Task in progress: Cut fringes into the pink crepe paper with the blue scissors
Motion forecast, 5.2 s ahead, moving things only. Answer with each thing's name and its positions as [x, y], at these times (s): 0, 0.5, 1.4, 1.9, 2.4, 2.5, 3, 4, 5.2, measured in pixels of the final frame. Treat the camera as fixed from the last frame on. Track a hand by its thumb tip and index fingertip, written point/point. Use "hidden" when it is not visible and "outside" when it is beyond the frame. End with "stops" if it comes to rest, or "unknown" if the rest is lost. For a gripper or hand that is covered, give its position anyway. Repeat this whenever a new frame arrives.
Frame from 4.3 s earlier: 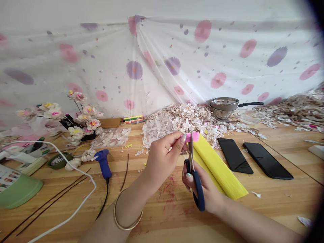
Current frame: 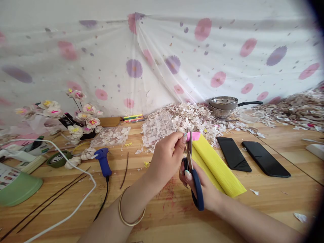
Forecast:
left hand: [186, 137]/[186, 146] [186, 136]/[186, 145] [185, 136]/[184, 146] [185, 135]/[184, 145] [181, 133]/[179, 146] [181, 134]/[179, 144] stops

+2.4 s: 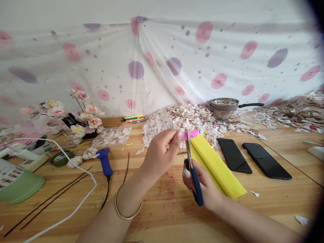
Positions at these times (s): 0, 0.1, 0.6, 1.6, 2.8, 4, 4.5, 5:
blue-handled scissors: [191, 167] [191, 167] [189, 172] [191, 170] [190, 170] [189, 169] [190, 171] [167, 185]
pink crepe paper strip: [191, 135] [191, 135] [191, 136] [193, 137] [190, 136] [189, 135] [188, 133] [159, 113]
left hand: [182, 134]/[179, 146] [182, 134]/[180, 145] [181, 137]/[180, 146] [181, 138]/[181, 147] [181, 136]/[179, 145] [179, 134]/[178, 145] [179, 132]/[176, 144] [150, 116]/[152, 126]
right hand: [182, 169]/[185, 175] [182, 169]/[185, 175] [182, 178]/[181, 178] [184, 176]/[182, 178] [184, 176]/[183, 179] [181, 173]/[187, 180] [182, 177]/[181, 176] [173, 189]/[175, 187]

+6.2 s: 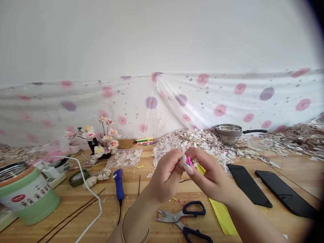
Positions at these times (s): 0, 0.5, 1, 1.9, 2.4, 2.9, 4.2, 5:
blue-handled scissors: [180, 219] [180, 219] [180, 219] [180, 219] [180, 219] [180, 219] [208, 195] [209, 195]
pink crepe paper strip: [189, 162] [191, 148] [186, 162] [185, 156] [185, 159] [183, 146] [186, 158] [200, 168]
left hand: [186, 160]/[185, 172] [176, 151]/[176, 163] [186, 155]/[184, 151] [182, 160]/[188, 160] [183, 160]/[185, 151] [178, 152]/[180, 153] [182, 163]/[182, 148] [198, 172]/[196, 155]
right hand: [183, 166]/[187, 170] [203, 143]/[201, 158] [191, 152]/[198, 164] [195, 139]/[193, 152] [184, 152]/[190, 162] [189, 154]/[190, 156] outside/[195, 208] [228, 237]/[202, 212]

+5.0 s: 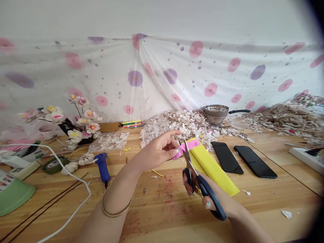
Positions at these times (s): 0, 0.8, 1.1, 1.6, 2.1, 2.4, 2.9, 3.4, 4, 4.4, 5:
right hand: [206, 207]/[185, 186] [207, 207]/[192, 189] [207, 205]/[191, 191] [204, 203]/[191, 190] [197, 188]/[188, 189] [194, 186]/[187, 189] [194, 186]/[189, 190] [194, 187]/[191, 190] [193, 188]/[189, 190] [191, 188]/[192, 191] [188, 188]/[191, 191]

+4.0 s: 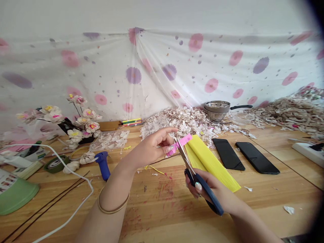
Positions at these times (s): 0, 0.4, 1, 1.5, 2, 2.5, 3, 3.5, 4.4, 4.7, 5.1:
blue-handled scissors: [191, 170] [190, 169] [190, 170] [190, 170] [190, 170] [190, 171] [170, 181] stops
pink crepe paper strip: [179, 144] [179, 144] [179, 144] [178, 144] [178, 143] [177, 140] [176, 138] [174, 133] [170, 132] [174, 133] [154, 132]
left hand: [177, 148]/[179, 133] [177, 147]/[178, 132] [176, 147]/[178, 132] [178, 147]/[177, 132] [177, 147]/[177, 131] [175, 144]/[173, 128] [174, 141]/[170, 131] [170, 139]/[166, 128] [168, 131]/[168, 135] [166, 135]/[167, 140] [152, 119]/[153, 123]
right hand: [193, 185]/[190, 187] [191, 186]/[192, 189] [188, 185]/[191, 189] [187, 186]/[192, 188] [187, 186]/[192, 188] [183, 186]/[188, 182] [176, 198]/[179, 178] [179, 125]/[180, 127] [189, 130]/[183, 127] [194, 129]/[189, 127] [182, 177]/[174, 176]

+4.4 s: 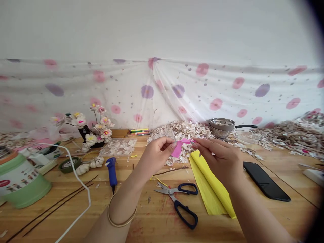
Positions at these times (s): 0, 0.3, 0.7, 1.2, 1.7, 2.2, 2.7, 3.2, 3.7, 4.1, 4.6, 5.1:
blue-handled scissors: [176, 195] [176, 195] [176, 195] [176, 195] [176, 195] [176, 195] [176, 195] [175, 195] [177, 197] [204, 186] [196, 194] [196, 188]
pink crepe paper strip: [180, 145] [183, 147] [168, 144] [174, 151] [183, 155] [189, 142] [198, 146] [177, 144] [186, 147] [186, 148] [196, 152] [200, 156]
left hand: [178, 144]/[177, 148] [177, 148]/[177, 152] [167, 133]/[166, 136] [171, 141]/[173, 141] [180, 146]/[183, 147] [184, 144]/[181, 152] [181, 143]/[179, 152] [170, 140]/[166, 151] [173, 144]/[167, 156] [175, 144]/[168, 156] [185, 150]/[180, 161] [188, 153]/[179, 163]
right hand: [196, 145]/[191, 142] [201, 144]/[197, 143] [191, 185]/[183, 184] [189, 154]/[192, 167] [183, 156]/[184, 163] [189, 149]/[186, 156] [187, 148]/[185, 163] [184, 209]/[177, 192] [191, 215]/[187, 197] [203, 215]/[191, 194] [199, 220]/[184, 208] [195, 199]/[185, 203]

